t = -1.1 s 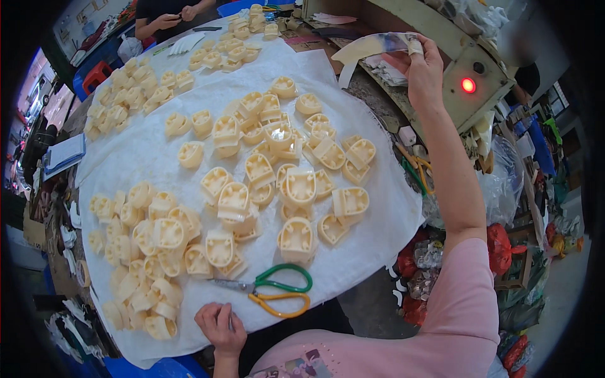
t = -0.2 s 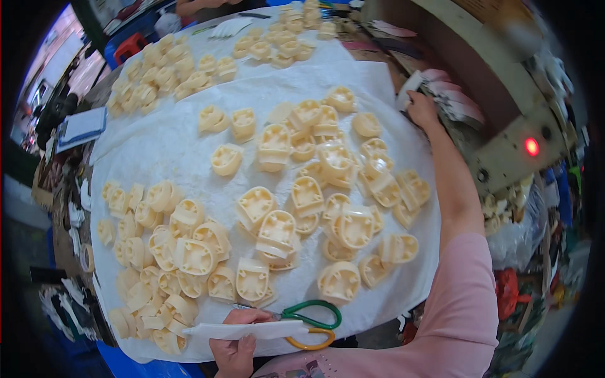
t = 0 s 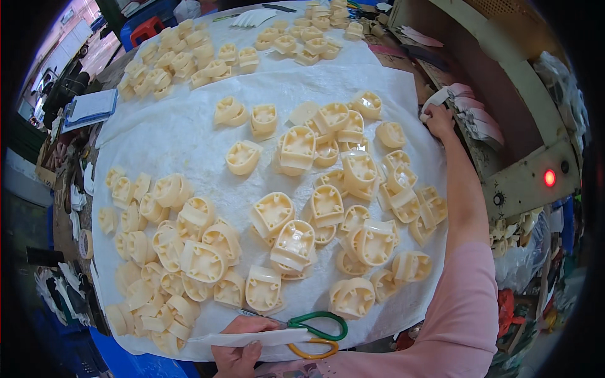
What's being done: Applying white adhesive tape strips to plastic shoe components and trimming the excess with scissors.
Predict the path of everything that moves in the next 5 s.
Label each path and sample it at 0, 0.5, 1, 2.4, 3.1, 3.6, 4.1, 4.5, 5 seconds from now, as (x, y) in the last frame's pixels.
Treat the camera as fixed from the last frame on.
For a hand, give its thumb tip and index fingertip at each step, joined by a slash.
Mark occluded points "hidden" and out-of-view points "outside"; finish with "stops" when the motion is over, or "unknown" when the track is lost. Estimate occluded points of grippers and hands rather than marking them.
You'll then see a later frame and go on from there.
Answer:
white adhesive tape strip: (251, 338) (240, 361) (225, 365) outside stops
white adhesive tape strip: (435, 100) (450, 78) (224, 366) (235, 365) (227, 363) (196, 377) (188, 354) (189, 357) (177, 343)
cream plastic shoe heel: hidden hidden hidden hidden hidden hidden (175, 325) (164, 335) (173, 325)
left hand: (266, 342)/(267, 327) (257, 357)/(260, 338) (240, 351)/(255, 339) (231, 373)/(242, 354) (234, 374)/(248, 360) outside/(201, 367) (186, 359)/(193, 346) (184, 360)/(182, 346) (175, 348)/(169, 328)
right hand: (428, 118)/(427, 113) (479, 91)/(478, 83) (250, 377)/outside (251, 371)/(247, 373) (246, 377)/(243, 372) (210, 349)/(186, 349) (195, 327)/(172, 322) (176, 337)/(159, 339) (181, 336)/(168, 311)

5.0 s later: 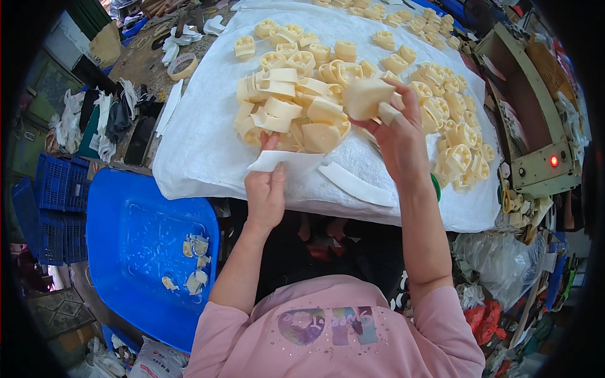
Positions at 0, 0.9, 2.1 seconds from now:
white adhesive tape strip: (286, 162) (314, 198) (326, 208)
cream plastic shoe heel: (367, 98) (374, 221) (357, 217)
left hand: (285, 164)/(287, 143) (307, 201)/(323, 183) (327, 217)/(341, 194)
right hand: (381, 104)/(377, 83) (371, 226)/(389, 203) (362, 224)/(371, 212)

